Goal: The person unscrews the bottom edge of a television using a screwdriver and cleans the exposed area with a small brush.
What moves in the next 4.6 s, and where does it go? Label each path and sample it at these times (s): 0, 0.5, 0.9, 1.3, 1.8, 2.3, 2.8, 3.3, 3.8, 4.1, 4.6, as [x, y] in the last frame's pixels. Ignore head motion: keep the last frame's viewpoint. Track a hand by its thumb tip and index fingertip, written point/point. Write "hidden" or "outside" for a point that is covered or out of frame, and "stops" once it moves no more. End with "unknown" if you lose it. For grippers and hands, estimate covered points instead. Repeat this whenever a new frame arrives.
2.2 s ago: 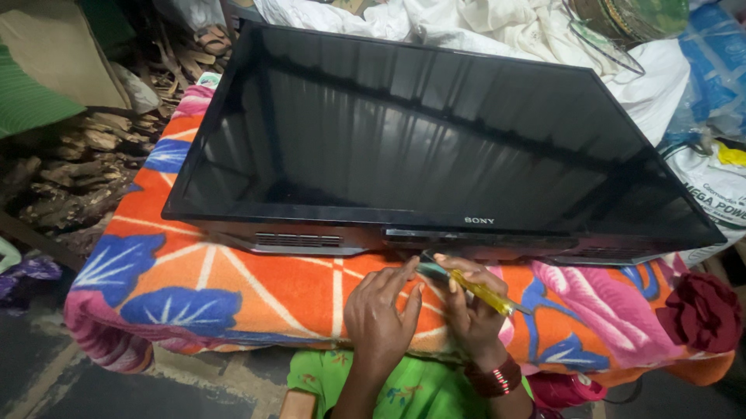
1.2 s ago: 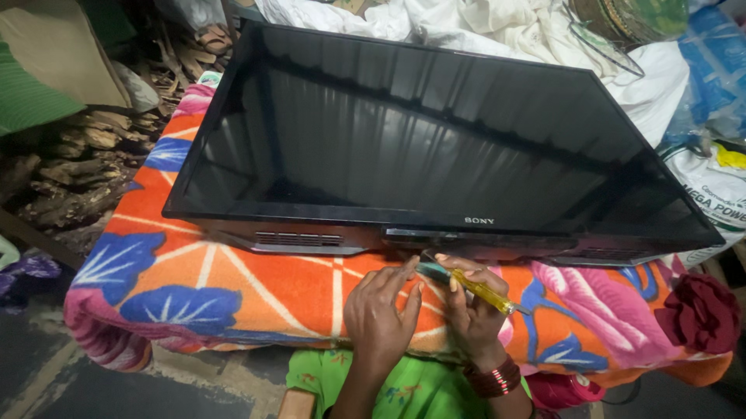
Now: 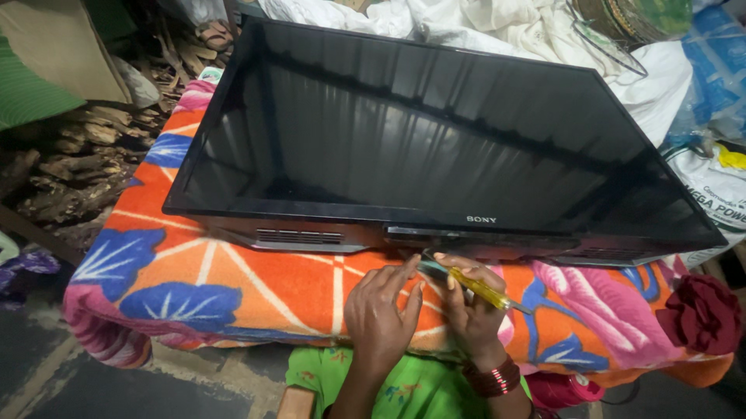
yellow-handled screwdriver: [470, 283] [479, 290] [475, 285] [472, 285] [472, 282] [470, 282] [473, 313] [413, 320] [386, 350] [391, 350] [394, 356]
small blue paintbrush: [445, 274] [449, 276] [447, 275] [446, 275] [446, 275] [445, 275] [456, 276] [462, 283] [450, 310] [457, 293] [462, 291]
left hand: [419, 285]/[413, 256] [419, 286]/[414, 255] [420, 285]/[414, 256] [420, 286]/[414, 256] [420, 286]/[414, 257] [419, 286]/[414, 258] [424, 292]/[416, 257] [411, 315]/[416, 296] [409, 307]/[406, 299] stops
right hand: [451, 281]/[469, 273] [452, 280]/[469, 271] [453, 279]/[469, 272] [451, 280]/[467, 271] [453, 280]/[470, 271] [452, 281]/[467, 270] [453, 305]/[468, 297] [474, 325]/[479, 308] [481, 334]/[476, 312] [475, 328]/[479, 295] [469, 332]/[461, 300]

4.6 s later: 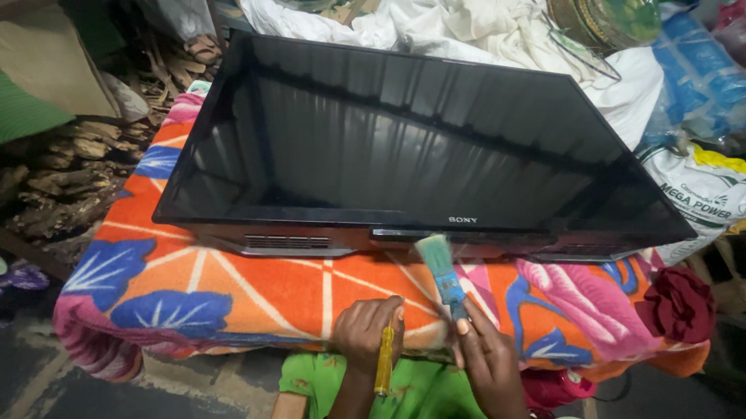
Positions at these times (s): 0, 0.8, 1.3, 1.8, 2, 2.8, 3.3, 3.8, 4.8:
small blue paintbrush: [450, 287] [441, 289] [429, 296] [434, 292] [433, 292] [426, 296] [570, 287] [516, 291] [446, 294]
right hand: [458, 326]/[450, 297] [455, 329]/[445, 302] [443, 327]/[435, 302] [450, 324]/[441, 298] [447, 323]/[442, 298] [439, 321]/[430, 299] [575, 322]/[583, 303] [520, 325]/[523, 302] [461, 323]/[457, 290]

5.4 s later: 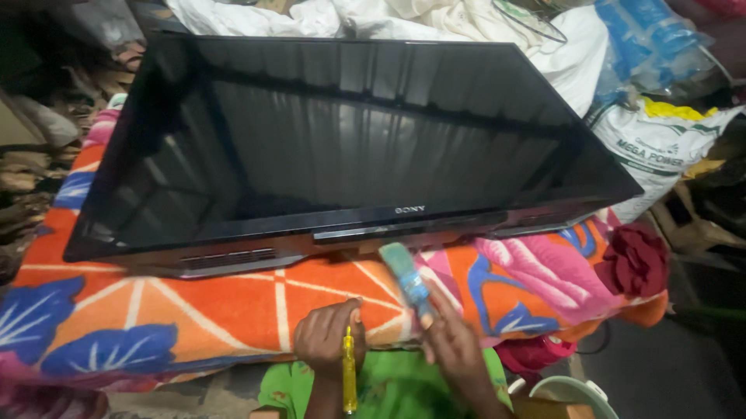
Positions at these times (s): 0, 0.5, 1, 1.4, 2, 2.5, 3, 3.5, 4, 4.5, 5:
yellow-handled screwdriver: [349, 368] [347, 361] [346, 355] [347, 349] [347, 341] [347, 338] [348, 335] [350, 329] [341, 327] [382, 344] [440, 335]
small blue paintbrush: [414, 286] [462, 278] [477, 266] [495, 262] [504, 264] [533, 267] [555, 256] [508, 261] [673, 248] [545, 282] [474, 307]
left hand: [353, 306]/[354, 301] [350, 302]/[352, 296] [346, 297]/[348, 292] [348, 297]/[349, 292] [350, 298]/[352, 292] [348, 289]/[351, 288] [349, 289]/[352, 287] [349, 288]/[349, 286] [352, 295]/[352, 294] [398, 362]/[379, 375] [444, 368]/[421, 367]
right hand: [425, 328]/[424, 292] [473, 308]/[479, 277] [484, 299]/[489, 269] [504, 298]/[508, 270] [520, 297]/[524, 277] [550, 293]/[553, 277] [565, 283]/[566, 259] [529, 302]/[528, 275] [659, 263]/[678, 248] [572, 311]/[571, 287] [497, 331]/[499, 303]

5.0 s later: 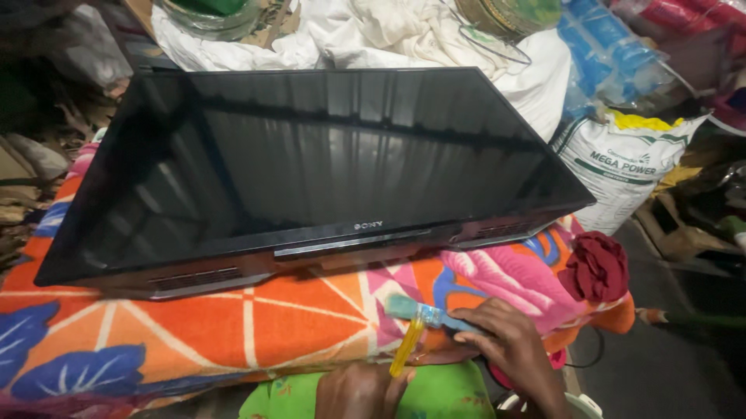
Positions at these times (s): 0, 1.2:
yellow-handled screwdriver: [407, 346] [531, 264]
small blue paintbrush: [436, 317] [557, 260]
left hand: [409, 379]/[389, 379] [496, 286]/[482, 270]
right hand: [459, 339]/[460, 312] [564, 285]/[568, 274]

